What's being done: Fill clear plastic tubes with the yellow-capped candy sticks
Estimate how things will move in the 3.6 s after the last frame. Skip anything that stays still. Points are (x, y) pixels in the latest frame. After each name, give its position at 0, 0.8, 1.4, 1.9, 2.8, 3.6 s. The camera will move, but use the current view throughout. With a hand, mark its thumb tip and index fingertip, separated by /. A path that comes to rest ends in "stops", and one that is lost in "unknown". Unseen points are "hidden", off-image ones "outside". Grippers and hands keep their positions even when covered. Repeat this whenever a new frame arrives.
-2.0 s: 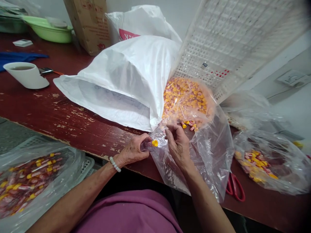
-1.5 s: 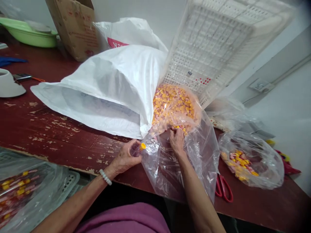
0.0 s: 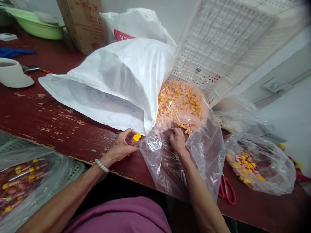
bunch of clear plastic tubes: (132, 138) (147, 148) (149, 153) (140, 144) (148, 152) (132, 148)
yellow-capped candy stick: hidden (154, 139) (152, 148) hidden hidden hidden
left hand: (137, 145)/(139, 138) (148, 156)/(153, 148) (146, 159)/(152, 155) (140, 152)/(142, 147) (146, 156)/(152, 151) (139, 164)/(139, 157)
right hand: (171, 132)/(168, 129) (156, 143)/(155, 137) (170, 128)/(165, 125) (167, 124)/(167, 119) (155, 152)/(147, 145) (127, 171)/(133, 139)

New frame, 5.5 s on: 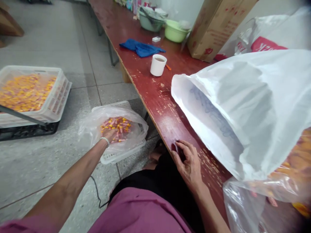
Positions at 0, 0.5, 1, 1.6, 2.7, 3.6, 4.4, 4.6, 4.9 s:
bunch of clear plastic tubes: hidden hidden hidden hidden (221, 143) (228, 151) (213, 160) (220, 160) (225, 160)
right hand: (173, 152)/(174, 143) (217, 135)/(217, 129) (239, 138)/(244, 129) (231, 151)/(230, 146) (230, 145)/(223, 136) (229, 152)/(230, 141) (226, 166)/(216, 148) (228, 159)/(237, 144) (264, 163)/(241, 149)

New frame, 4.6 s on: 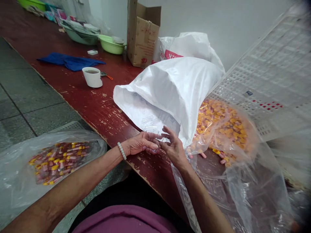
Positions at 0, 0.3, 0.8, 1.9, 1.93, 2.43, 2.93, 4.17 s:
bunch of clear plastic tubes: (155, 144) (159, 142) (164, 146) (172, 157) (173, 158) (177, 165) (175, 160) (170, 159)
yellow-capped candy stick: hidden hidden hidden (210, 157) (207, 157) (183, 164) (178, 157) (174, 159)
left hand: (158, 148)/(163, 140) (166, 150)/(168, 140) (172, 153)/(170, 141) (180, 168)/(181, 155) (181, 170)/(181, 156) (185, 180)/(187, 169) (184, 173)/(182, 161) (177, 171)/(177, 157)
right hand: (160, 141)/(163, 127) (177, 133)/(169, 129) (176, 143)/(172, 133) (211, 158)/(210, 155) (209, 160)/(208, 157) (175, 182)/(185, 162) (201, 165)/(202, 157) (190, 154)/(189, 148)

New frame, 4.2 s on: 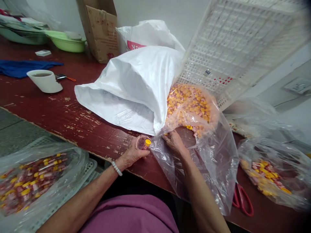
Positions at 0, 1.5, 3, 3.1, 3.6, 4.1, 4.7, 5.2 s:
bunch of clear plastic tubes: (144, 144) (153, 152) (157, 151) (157, 152) (154, 151) (152, 147) (157, 150) (153, 148)
yellow-capped candy stick: (147, 142) (159, 145) hidden hidden hidden hidden hidden hidden
yellow-capped candy stick: hidden hidden (171, 139) (164, 142) (157, 144) (152, 142) hidden hidden
left hand: (150, 152)/(150, 141) (159, 164)/(161, 152) (159, 161)/(164, 152) (158, 162)/(164, 152) (160, 162)/(161, 153) (156, 159)/(157, 150) (159, 159)/(164, 151) (154, 157)/(158, 150)
right hand: (165, 135)/(164, 131) (172, 149)/(170, 139) (169, 142)/(172, 137) (164, 146)/(166, 140) (156, 157)/(156, 145) (183, 138)/(183, 136) (166, 151)/(161, 144) (164, 159)/(153, 149)

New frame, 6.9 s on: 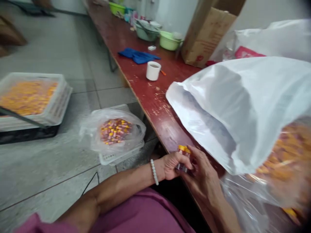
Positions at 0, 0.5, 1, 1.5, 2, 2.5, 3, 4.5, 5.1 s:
bunch of clear plastic tubes: (183, 159) (157, 151) (118, 125) hidden hidden hidden hidden hidden hidden
left hand: (190, 167)/(194, 161) (163, 158)/(164, 153) (121, 121)/(121, 121) (127, 125)/(125, 123) (184, 109)/(189, 107) unknown
right hand: (181, 166)/(187, 145) (156, 157)/(151, 140) (157, 146)/(159, 134) (161, 148)/(158, 134) (160, 151)/(158, 136) (221, 127)/(224, 122) (224, 123)/(233, 119) (222, 142)/(217, 134) (206, 136)/(204, 133)

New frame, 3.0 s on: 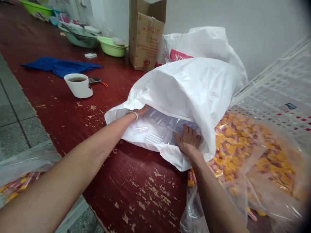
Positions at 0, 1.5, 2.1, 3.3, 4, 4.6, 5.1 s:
bunch of clear plastic tubes: hidden hidden hidden (130, 160) (120, 170) (141, 191) (157, 214)
left hand: (146, 103)/(149, 106) (142, 159)/(154, 151) (132, 157)/(139, 150) (131, 173)/(136, 150) (136, 178)/(129, 169) (157, 209)/(154, 182) outside/(170, 208)
right hand: (176, 133)/(183, 125) (174, 164)/(168, 155) (157, 161)/(156, 157) (130, 164)/(133, 152) (165, 161)/(165, 154) (168, 215)/(162, 195) (252, 216)/(246, 206)

